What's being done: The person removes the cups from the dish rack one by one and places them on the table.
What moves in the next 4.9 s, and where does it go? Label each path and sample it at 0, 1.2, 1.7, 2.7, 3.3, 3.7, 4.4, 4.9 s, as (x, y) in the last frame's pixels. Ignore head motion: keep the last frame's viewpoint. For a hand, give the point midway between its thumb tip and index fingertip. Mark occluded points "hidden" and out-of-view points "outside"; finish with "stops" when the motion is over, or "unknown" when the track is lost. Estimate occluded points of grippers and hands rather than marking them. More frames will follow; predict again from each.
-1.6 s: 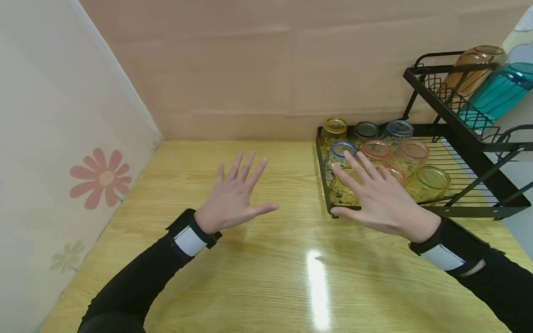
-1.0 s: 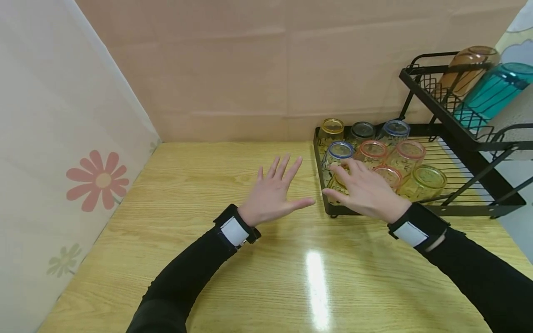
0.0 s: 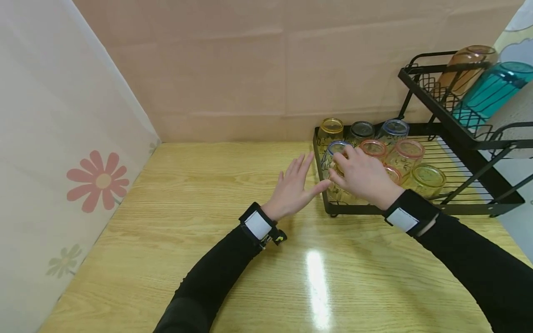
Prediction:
yellow glass cup: (340, 183) (293, 163) (267, 159) (240, 173) (200, 175) (178, 168) (172, 169) (172, 169)
left hand: (326, 166) (264, 149) (247, 152) (231, 161) (198, 160) (177, 156) (167, 154) (184, 131)
right hand: (339, 166) (307, 142) (284, 141) (255, 175) (284, 204) (297, 184) (321, 156) (328, 145)

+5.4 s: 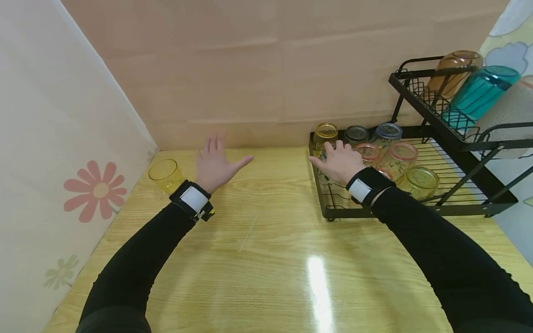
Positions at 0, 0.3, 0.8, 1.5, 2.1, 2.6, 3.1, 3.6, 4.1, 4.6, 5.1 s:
blue glass cup: (333, 166) (332, 166) (331, 162) (338, 143) (320, 140) (288, 147) (266, 154) (253, 164) (230, 173) (209, 174) (202, 174)
left hand: (239, 143) (263, 150) (293, 154) (307, 147) (287, 133) (269, 138) (258, 146) (245, 151) (222, 158) (205, 160) (201, 163)
right hand: (325, 151) (328, 147) (332, 146) (345, 114) (336, 120) (304, 132) (280, 139) (266, 149) (291, 168) (323, 166) (351, 164)

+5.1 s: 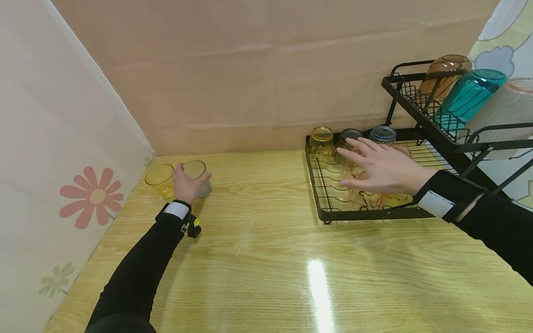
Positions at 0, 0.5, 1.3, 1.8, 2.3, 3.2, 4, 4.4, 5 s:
pink glass cup: (366, 195) (366, 195) (366, 195) (362, 190) (362, 182) (335, 160) (294, 151) (280, 152) (267, 163)
left hand: (197, 167) (198, 156) (266, 159) (298, 169) (319, 173) (313, 143) (266, 143) (267, 142) (259, 151)
right hand: (346, 166) (361, 171) (358, 186) (358, 187) (362, 178) (346, 141) (313, 133) (296, 137) (277, 151)

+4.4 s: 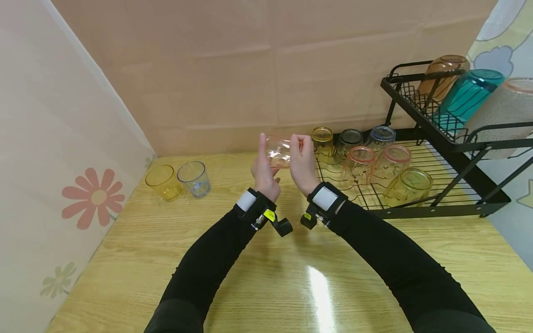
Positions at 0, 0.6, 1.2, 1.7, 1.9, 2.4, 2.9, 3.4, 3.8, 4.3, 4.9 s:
pink glass cup: (281, 153) (269, 163) (252, 174) (236, 174) (233, 175) (228, 175) (224, 174) stops
yellow-green glass cup: (409, 188) (409, 188) (409, 188) (409, 188) (409, 188) (409, 188) (409, 188) (409, 188) (409, 188) (409, 188) (391, 186)
left hand: (267, 143) (260, 151) (246, 159) (238, 162) (235, 163) (230, 165) (229, 162) (253, 148) (284, 144) (318, 154) unknown
right hand: (296, 137) (278, 152) (293, 192) (327, 191) (341, 185) (370, 166) (388, 156) (399, 154) (397, 160) (401, 163) (404, 173)

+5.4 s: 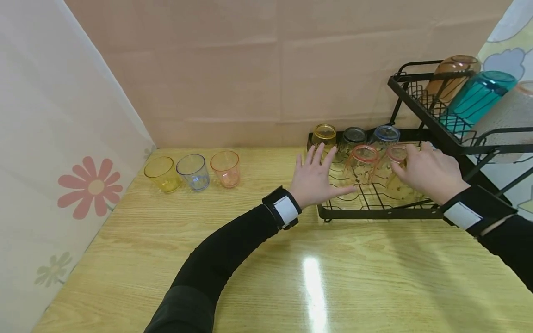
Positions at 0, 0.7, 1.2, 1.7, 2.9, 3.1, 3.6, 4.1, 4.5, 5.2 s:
yellow-green glass cup: (406, 182) (372, 167) (328, 155) (307, 145) (283, 164) (279, 167) (268, 167) (266, 169) (260, 167) (260, 167)
right hand: (410, 160) (384, 148) (343, 137) (323, 133) (293, 167) (298, 188) (320, 187) (334, 171) (342, 155) (348, 140)

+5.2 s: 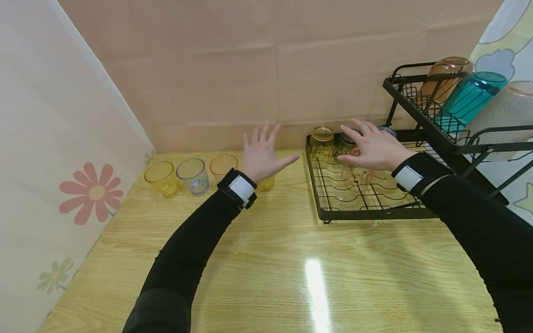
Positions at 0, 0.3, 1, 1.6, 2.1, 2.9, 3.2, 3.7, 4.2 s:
pink glass cup: (356, 169) (356, 169) (356, 169) (356, 165) (357, 148) (329, 139) (308, 145) (293, 140) (278, 147)
left hand: (293, 138) (311, 138) unknown
right hand: (345, 141) (344, 145) (349, 154) (353, 160) (359, 142) (337, 125) (319, 128) (309, 128) (290, 133)

